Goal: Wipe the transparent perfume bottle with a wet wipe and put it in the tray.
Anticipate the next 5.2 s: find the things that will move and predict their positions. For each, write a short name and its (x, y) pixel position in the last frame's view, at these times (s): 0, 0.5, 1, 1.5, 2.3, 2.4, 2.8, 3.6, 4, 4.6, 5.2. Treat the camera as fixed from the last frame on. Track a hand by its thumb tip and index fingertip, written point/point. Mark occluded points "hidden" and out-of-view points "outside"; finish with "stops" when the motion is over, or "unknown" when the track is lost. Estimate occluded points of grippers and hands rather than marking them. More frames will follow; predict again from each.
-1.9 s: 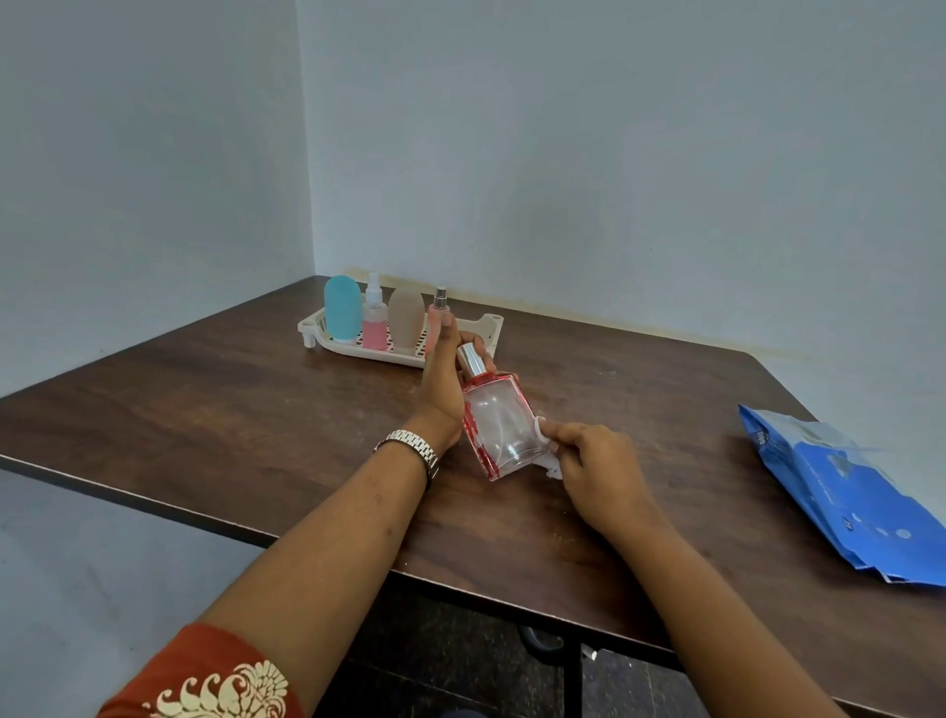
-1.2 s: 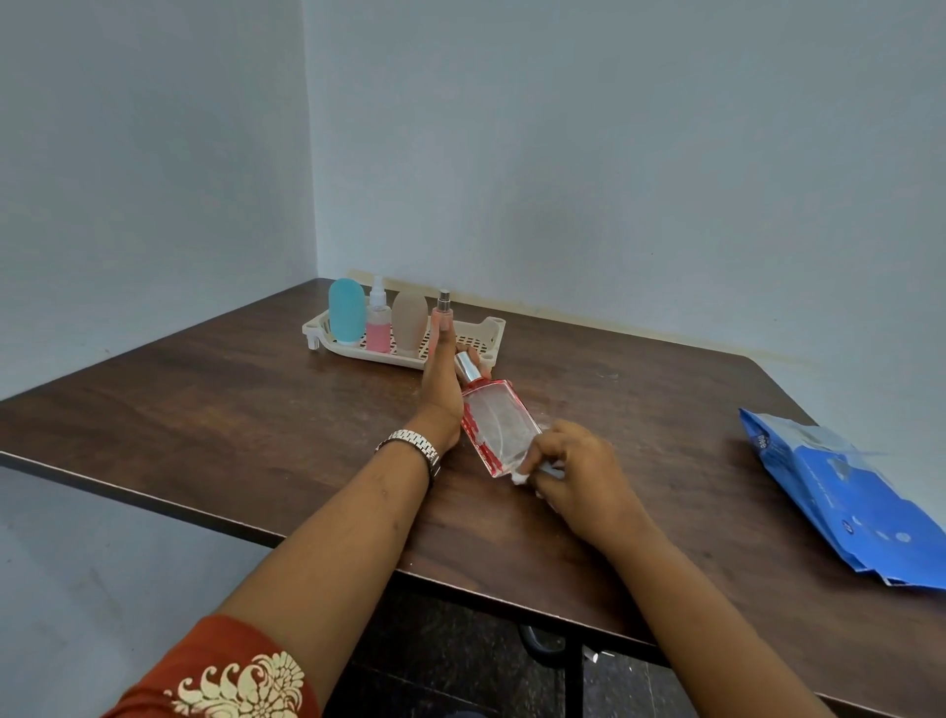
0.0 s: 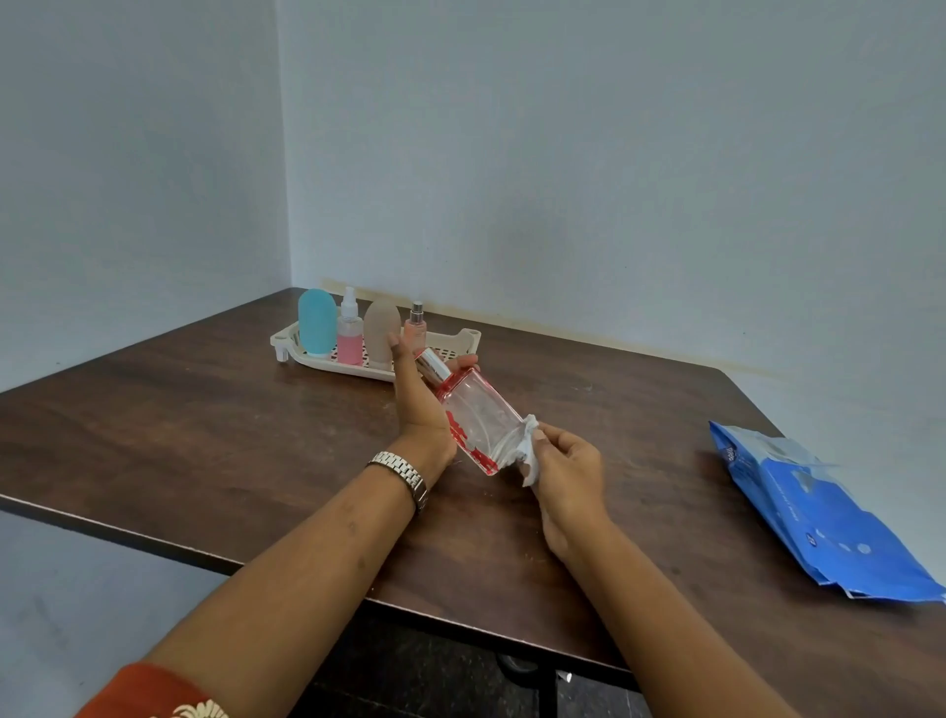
clear perfume bottle with red trim: (480, 417) (453, 397) (465, 405) (469, 412) (472, 405) (473, 403) (491, 408) (476, 416) (479, 420) (485, 429) (477, 424)
white wet wipe: (525, 450) (483, 468) (497, 464) (505, 460) (491, 482) (495, 474) (529, 451) (531, 445) (557, 412) (492, 376) (495, 376)
left hand: (392, 337)/(434, 340) (357, 337)/(387, 334) (367, 329)/(426, 338) (379, 328)/(433, 339) (413, 321)/(445, 338) (417, 324)/(452, 340) (456, 329)/(485, 358) (441, 336)/(469, 361) (447, 343)/(482, 367) (464, 350)/(494, 374) (454, 347)/(489, 363)
right hand: (533, 432)/(520, 428) (483, 438)/(471, 443) (500, 442)/(484, 438) (503, 441)/(487, 426) (477, 451)/(491, 447) (491, 442)/(498, 439) (544, 425)/(520, 434) (544, 424)/(535, 429) (555, 380)/(547, 385) (509, 388)/(486, 364) (511, 394)/(491, 360)

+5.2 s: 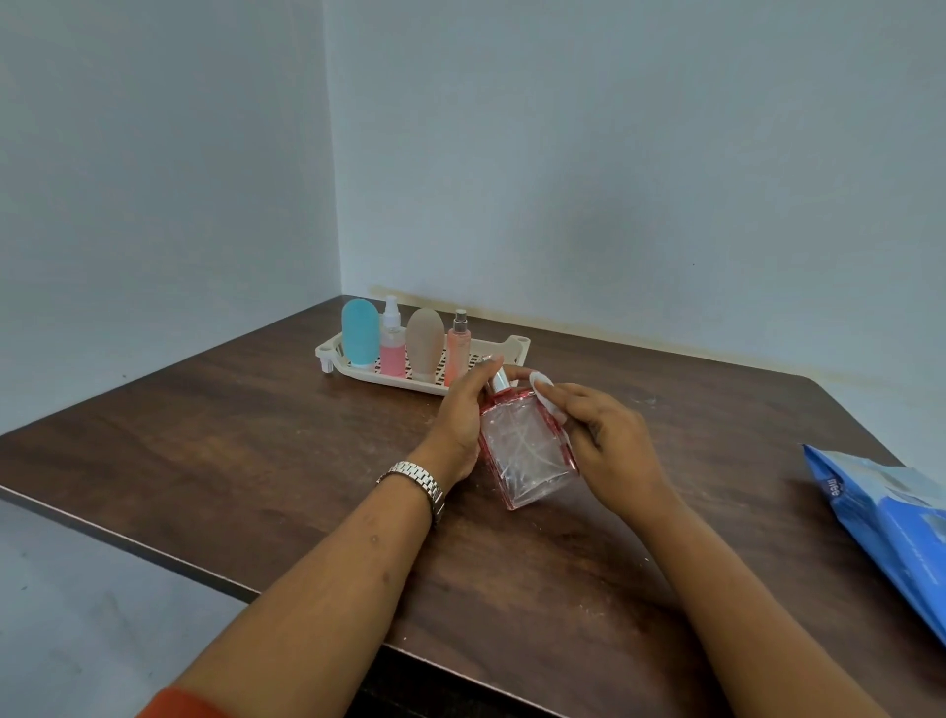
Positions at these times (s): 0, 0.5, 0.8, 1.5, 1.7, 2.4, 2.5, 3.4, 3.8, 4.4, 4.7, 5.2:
clear perfume bottle with red trim: (525, 444) (507, 436) (504, 437) (525, 451) (499, 438) (527, 451) (525, 451) (514, 445) (519, 447) (509, 451) (523, 448) (513, 449)
white wet wipe: (544, 391) (565, 452) (559, 451) (547, 415) (552, 463) (548, 404) (542, 407) (547, 406) (524, 404) (489, 401) (540, 392) (500, 399)
left hand: (500, 359)/(538, 377) (483, 353)/(516, 378) (475, 350)/(515, 383) (498, 354)/(536, 396) (475, 344)/(512, 388) (509, 350)/(539, 394) (505, 350)/(536, 394) (487, 343)/(527, 390) (477, 332)/(551, 378) (467, 330)/(553, 373) stops
right hand: (563, 412)/(539, 374) (555, 455)/(547, 447) (551, 462)/(547, 453) (552, 416)/(539, 402) (539, 458)/(539, 451) (547, 402)/(543, 390) (543, 407)/(537, 393) (546, 399)/(540, 387) (539, 412)/(522, 387) (508, 438)/(485, 410) (549, 420)/(533, 399) (519, 433)/(495, 411)

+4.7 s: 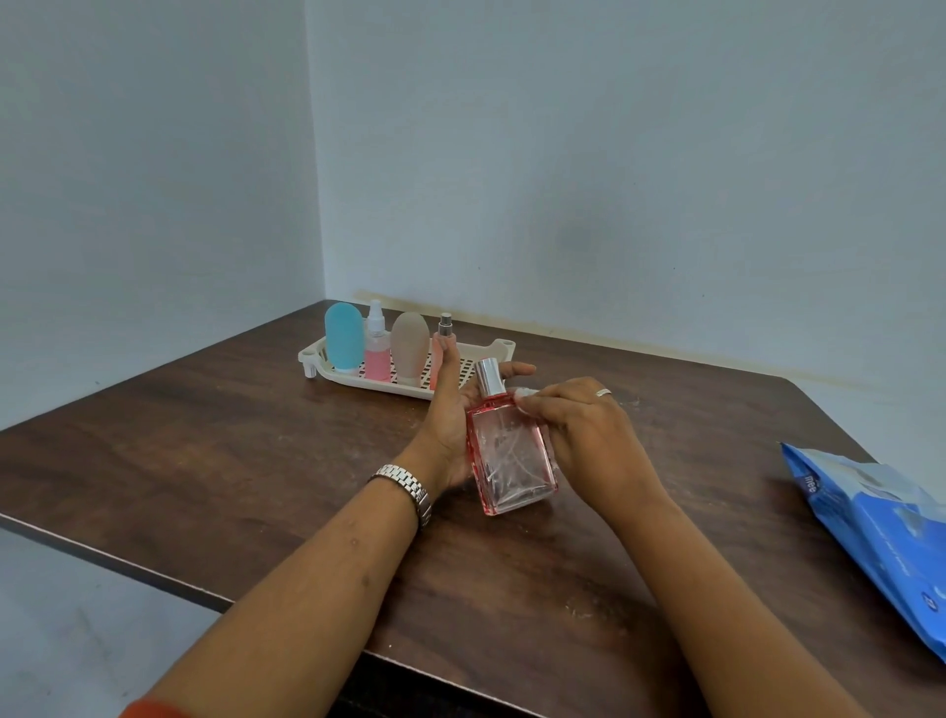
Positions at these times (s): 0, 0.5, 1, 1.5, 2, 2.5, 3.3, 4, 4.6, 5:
clear perfume bottle with red trim: (508, 452) (498, 453) (493, 453) (498, 447) (486, 449) (488, 451) (497, 446) (503, 445) (498, 446) (491, 436)
white wet wipe: (525, 395) (485, 403) (478, 406) (508, 423) (472, 419) (473, 425) (497, 412) (512, 412) (508, 434) (471, 448)
left hand: (455, 334)/(537, 379) (454, 333)/(536, 379) (451, 335)/(534, 379) (449, 338)/(524, 378) (450, 336)/(521, 379) (452, 338)/(517, 381) (451, 339)/(512, 382) stops
right hand: (534, 423)/(518, 402) (505, 437)/(481, 415) (496, 438)/(474, 416) (517, 434)/(498, 423) (496, 458)/(465, 434) (498, 451)/(462, 436) (525, 434)/(489, 411) (532, 435)/(504, 412) (520, 447)/(497, 435) (495, 463)/(460, 459)

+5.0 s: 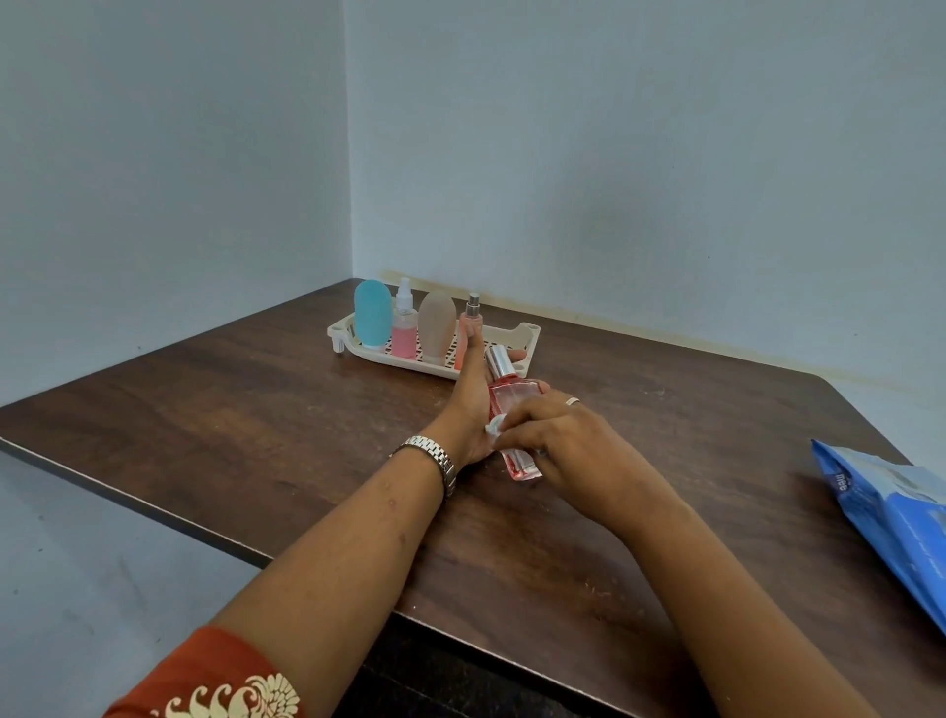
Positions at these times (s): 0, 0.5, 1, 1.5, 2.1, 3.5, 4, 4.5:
clear perfume bottle with red trim: (514, 417) (520, 419) (522, 425) (522, 425) (518, 420) (521, 424) (501, 403) (483, 381)
white wet wipe: (497, 426) (501, 436) (519, 418) (526, 426) (523, 470) (545, 459) (581, 437) (539, 421)
left hand: (477, 322)/(533, 361) (480, 321)/(533, 360) (485, 319)/(532, 361) (487, 321)/(531, 360) (488, 321)/(531, 362) (490, 320)/(527, 362) (425, 323)/(476, 332) (388, 326)/(421, 331)
right hand: (519, 443)/(485, 437) (533, 441)/(498, 445) (540, 435)/(509, 426) (546, 438)/(515, 432) (532, 459)/(501, 464) (538, 469)/(525, 453) (559, 423)/(566, 425) (544, 390)/(544, 385)

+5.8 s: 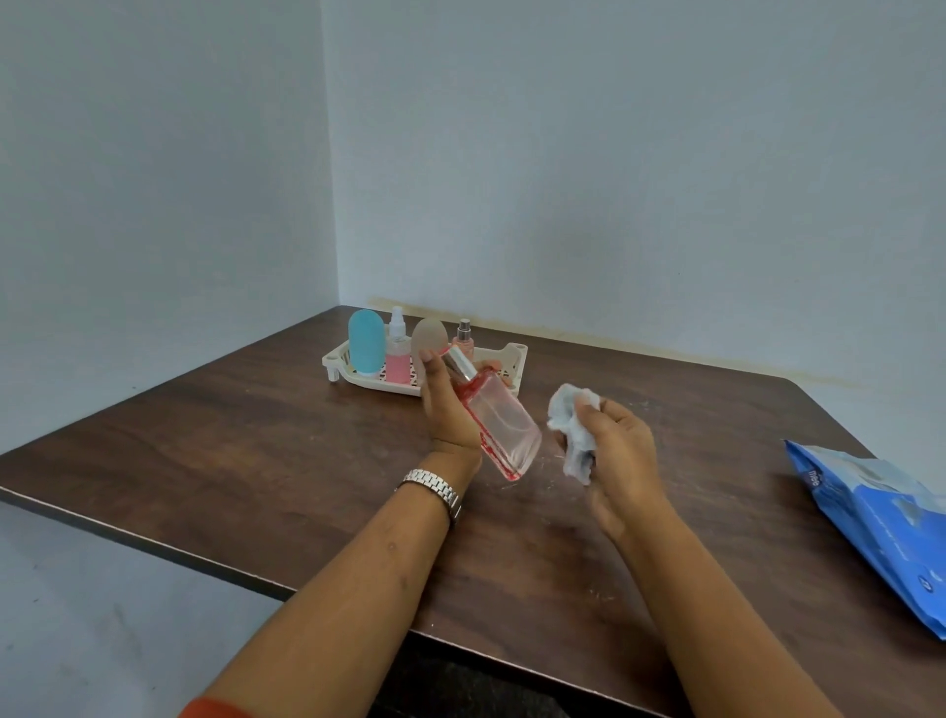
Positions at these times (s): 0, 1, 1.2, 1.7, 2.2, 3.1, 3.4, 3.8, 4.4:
clear perfume bottle with red trim: (497, 422) (569, 475) (573, 474) (575, 471) (528, 417) (511, 408) (521, 401) (548, 409) (549, 409)
white wet wipe: (572, 426) (576, 419) (567, 408) (593, 410) (540, 443) (547, 442) (548, 429) (555, 442) (590, 425)
left hand: (448, 337)/(458, 343) (570, 371)/(514, 313) (610, 402)/(532, 315) (622, 429)/(536, 323) (545, 370)/(517, 356) (490, 333)/(466, 332) (534, 354)/(470, 327) (577, 376)/(516, 310) (543, 355)/(566, 384)
right hand: (578, 398)/(562, 398) (535, 405)/(536, 394) (542, 402)/(547, 396) (567, 400)/(568, 408) (531, 414)/(515, 373) (550, 412)/(516, 415) (551, 408)/(541, 394) (582, 412)/(546, 431) (602, 395)/(584, 399)

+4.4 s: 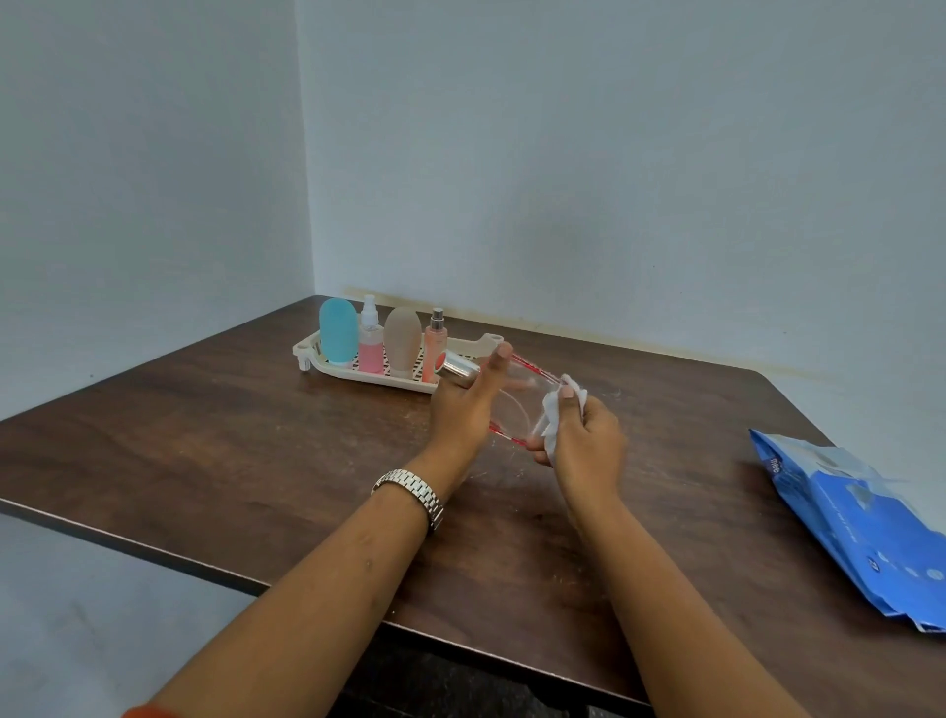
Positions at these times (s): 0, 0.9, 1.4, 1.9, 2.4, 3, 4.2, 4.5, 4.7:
clear perfume bottle with red trim: (517, 397) (479, 377) (480, 382) (479, 376) (483, 358) (460, 385) (491, 402) (505, 405) (528, 388)
white wet wipe: (559, 413) (514, 384) (517, 377) (523, 405) (553, 402) (509, 387) (525, 408) (538, 437) (535, 434)
left hand: (511, 342)/(533, 372) (468, 330)/(487, 353) (454, 328)/(496, 350) (411, 336)/(458, 344) (425, 305)/(469, 307) (435, 330)/(468, 354) (453, 338)/(460, 354) (497, 342)/(500, 366) (550, 380)/(515, 367)
right hand: (571, 384)/(554, 388) (485, 419)/(490, 355) (489, 425)/(507, 345) (490, 419)/(528, 365) (518, 395)/(530, 385) (474, 414)/(491, 350) (499, 436)/(520, 398) (502, 431)/(533, 402) (516, 407)/(538, 409)

